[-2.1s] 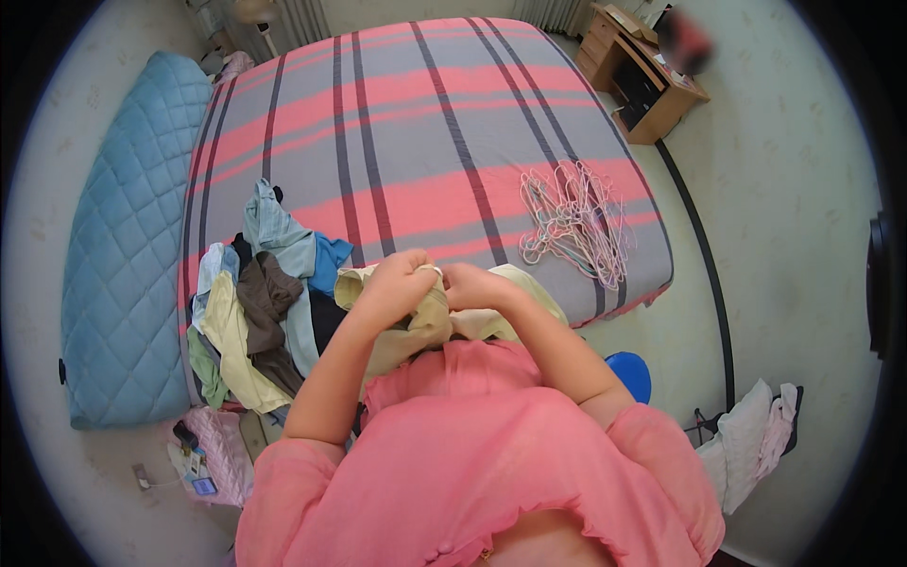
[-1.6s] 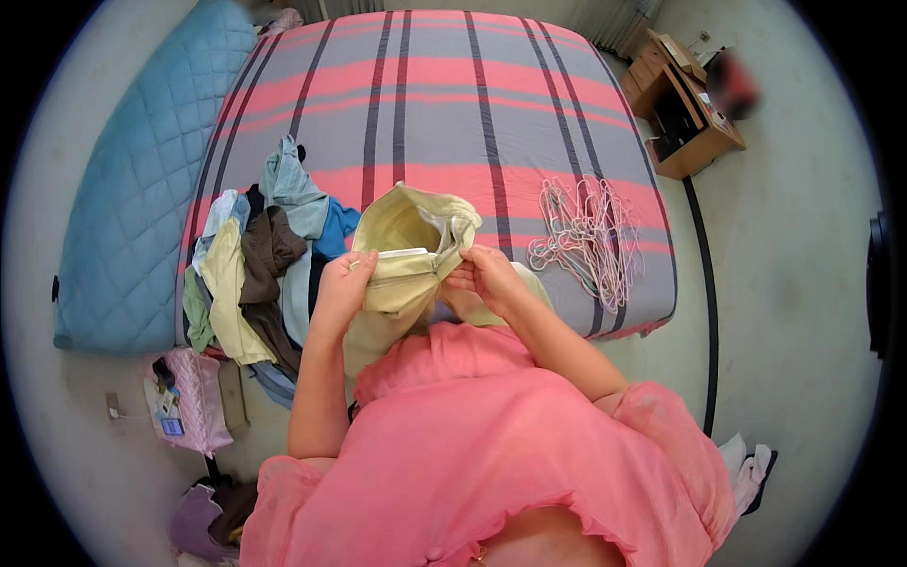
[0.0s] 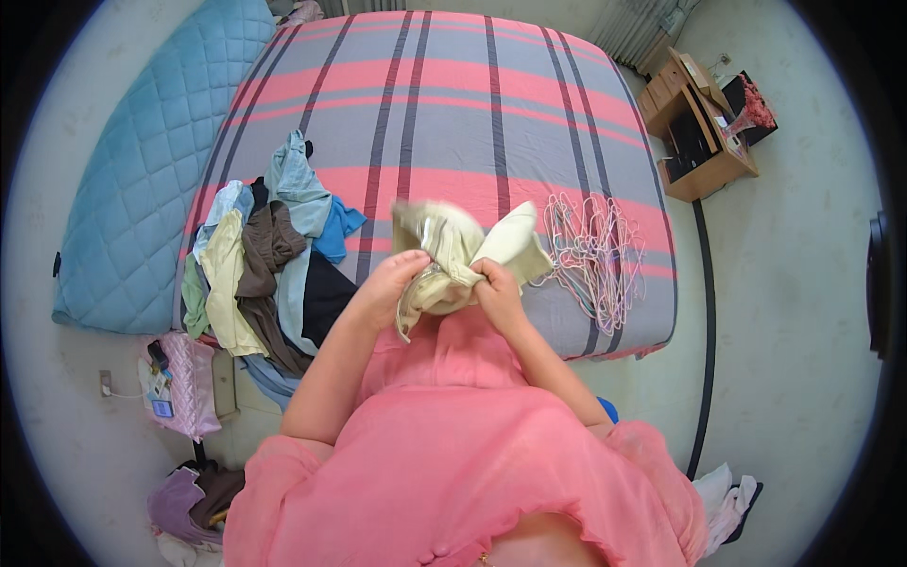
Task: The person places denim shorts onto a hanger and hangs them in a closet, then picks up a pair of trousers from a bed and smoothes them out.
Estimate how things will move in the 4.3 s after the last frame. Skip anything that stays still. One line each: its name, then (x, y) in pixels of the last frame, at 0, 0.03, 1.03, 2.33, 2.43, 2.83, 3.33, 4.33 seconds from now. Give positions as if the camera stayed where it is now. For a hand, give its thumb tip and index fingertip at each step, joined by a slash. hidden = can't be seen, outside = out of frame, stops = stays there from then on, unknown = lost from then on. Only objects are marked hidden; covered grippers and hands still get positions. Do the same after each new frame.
pale yellow trousers: (456, 264) (457, 267) (489, 269) (513, 264) (505, 264) (516, 269) (542, 297) (534, 279)
left hand: (430, 262)/(440, 258) (430, 267)/(440, 263) (456, 311)/(462, 307) (499, 297)/(490, 292) (499, 298)/(490, 294) (504, 288)/(495, 287) (524, 274)/(520, 271) (521, 293)/(519, 289)
right hand: (479, 278)/(467, 269) (478, 282)/(465, 273) (443, 304)/(439, 291) (513, 313)/(523, 287) (515, 312)/(524, 285) (527, 309)/(537, 286) (569, 332)/(576, 311) (542, 296)/(537, 289)

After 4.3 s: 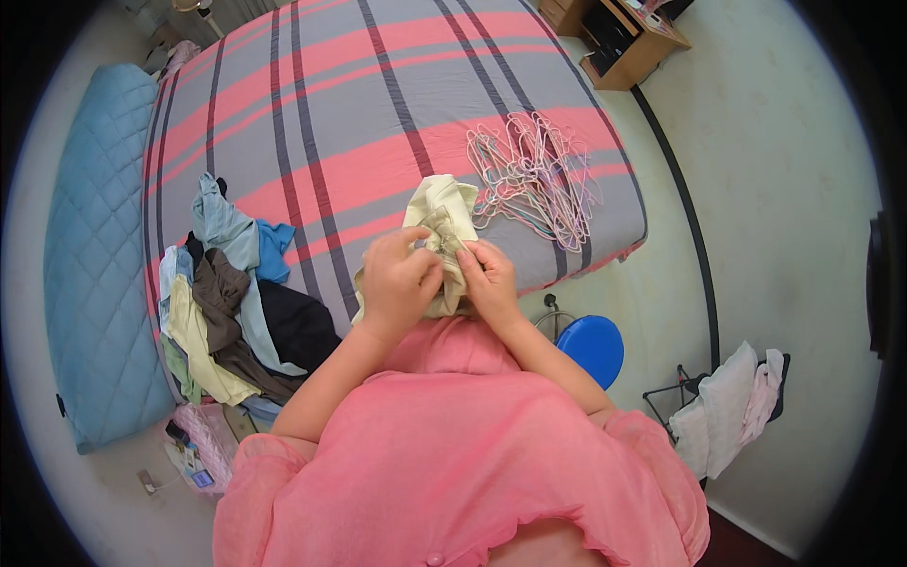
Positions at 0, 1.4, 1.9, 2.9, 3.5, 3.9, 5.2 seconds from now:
pale yellow trousers: (442, 241) (467, 223) (438, 255) (373, 295) (363, 297) (358, 301) (354, 312)
left hand: (432, 262)/(427, 259) (512, 267)/(502, 250) (442, 316)/(444, 299) (367, 326)/(370, 325) (354, 334)/(355, 336) (344, 344)/(352, 343) (342, 345)/(348, 348)
right hand: (459, 255)/(454, 248) (513, 272)/(507, 263) (450, 297)/(452, 288) (384, 320)/(383, 309) (365, 338)/(367, 323) (356, 345)/(360, 329) (351, 361)/(346, 356)

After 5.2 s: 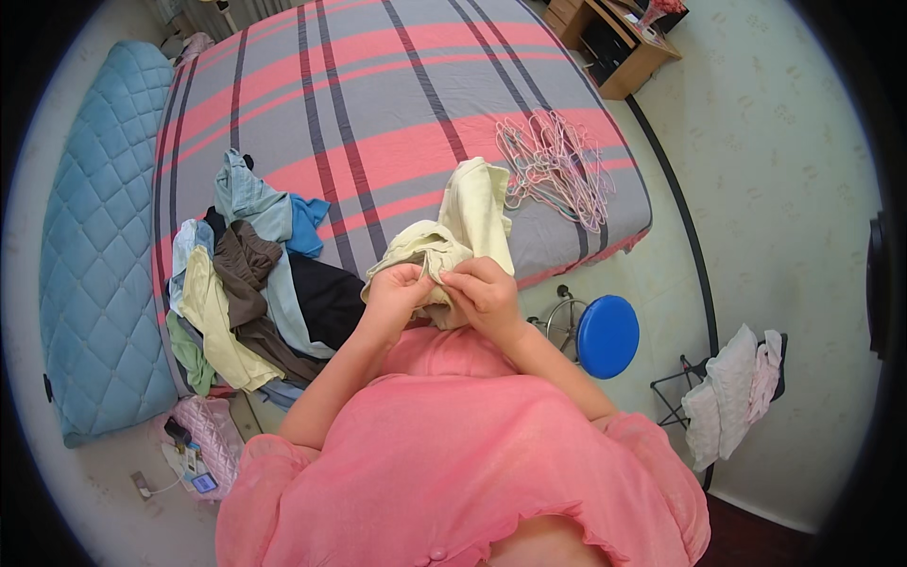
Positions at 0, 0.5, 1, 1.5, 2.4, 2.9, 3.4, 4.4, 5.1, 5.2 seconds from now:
pale yellow trousers: (453, 235) (456, 234) (456, 233) (461, 234) (458, 234) (457, 235) (461, 231) (478, 222) (494, 206) (489, 208)
left hand: (432, 275)/(436, 280) (435, 266)/(437, 276) (432, 272)/(444, 271) (438, 280)/(448, 282) (438, 280)/(432, 274) (437, 274)/(427, 258) (433, 269)/(419, 251) (547, 267)/(550, 264) (485, 241)/(470, 231) (459, 256)/(444, 247)
right hand: (450, 284)/(448, 276) (452, 290)/(443, 279) (451, 290)/(454, 282) (458, 285)/(461, 277) (452, 287)/(455, 282) (450, 282)/(454, 275) (453, 279)/(458, 255) (522, 254)/(508, 245) (516, 214)/(510, 213) (519, 213)/(513, 212)

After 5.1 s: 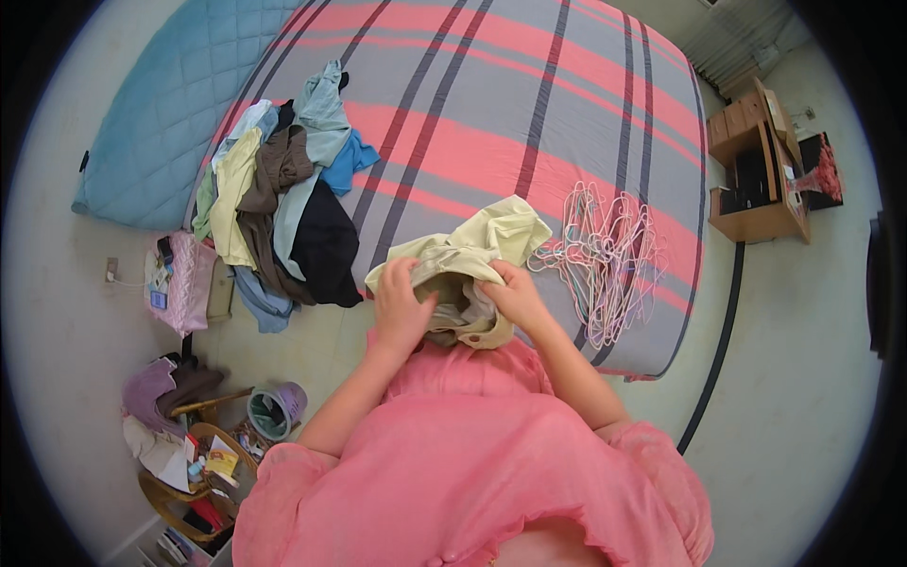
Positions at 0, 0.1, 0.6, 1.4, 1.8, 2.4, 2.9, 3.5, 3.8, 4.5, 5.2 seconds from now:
pale yellow trousers: (461, 262) (456, 263) (457, 265) (453, 268) (444, 270) (437, 287) (430, 282) (435, 278) stops
left hand: (431, 288)/(419, 270) (407, 283)/(397, 267) (379, 266)/(373, 257) (369, 286)/(369, 285) (380, 301)/(379, 296) (372, 311)/(373, 309) (369, 299)/(371, 296) (368, 296)/(368, 292) (354, 253)/(355, 246) (309, 262)/(324, 248) (244, 447)/(240, 430)
right hand: (479, 284)/(475, 280) (475, 287)/(471, 281) (525, 231)/(522, 216) (500, 258)/(507, 233) (411, 198)/(410, 190) (408, 215)/(403, 210) (400, 208)/(401, 207) (401, 210)/(402, 209) (400, 208)/(403, 206) (356, 217)/(358, 220) (226, 418)/(229, 417)

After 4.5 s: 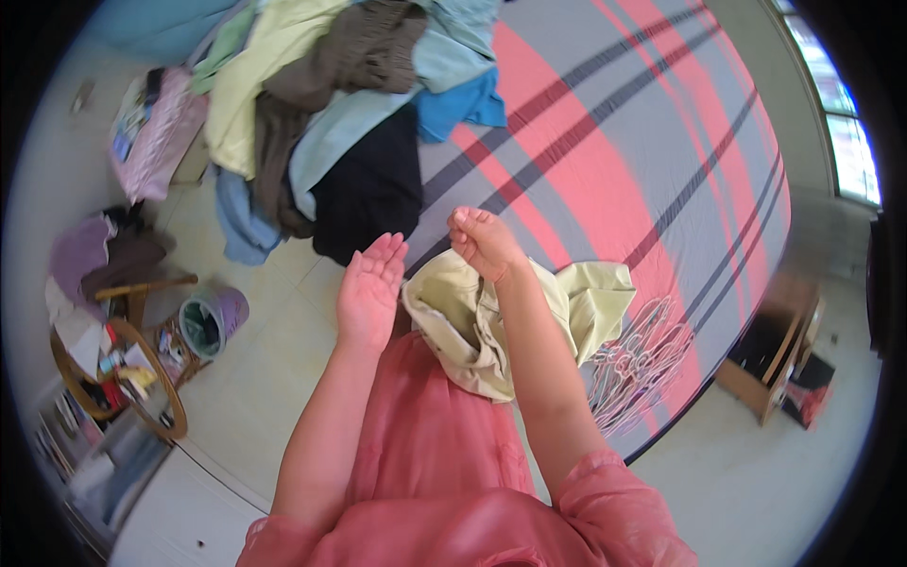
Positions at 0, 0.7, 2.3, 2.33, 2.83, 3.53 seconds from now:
pale yellow trousers: (492, 319) (492, 319) (514, 306) (518, 304) (524, 305) (644, 332)
left hand: (355, 255)/(387, 237) (171, 413)/(170, 391) (310, 321)/(320, 312) (334, 321)/(341, 311) (437, 327)/(434, 311) unknown
right hand: (457, 212)/(456, 218) (155, 378)/(159, 377) (478, 336)/(487, 329) (493, 335)/(502, 328) (515, 323)/(525, 313) (829, 412)/(843, 380)

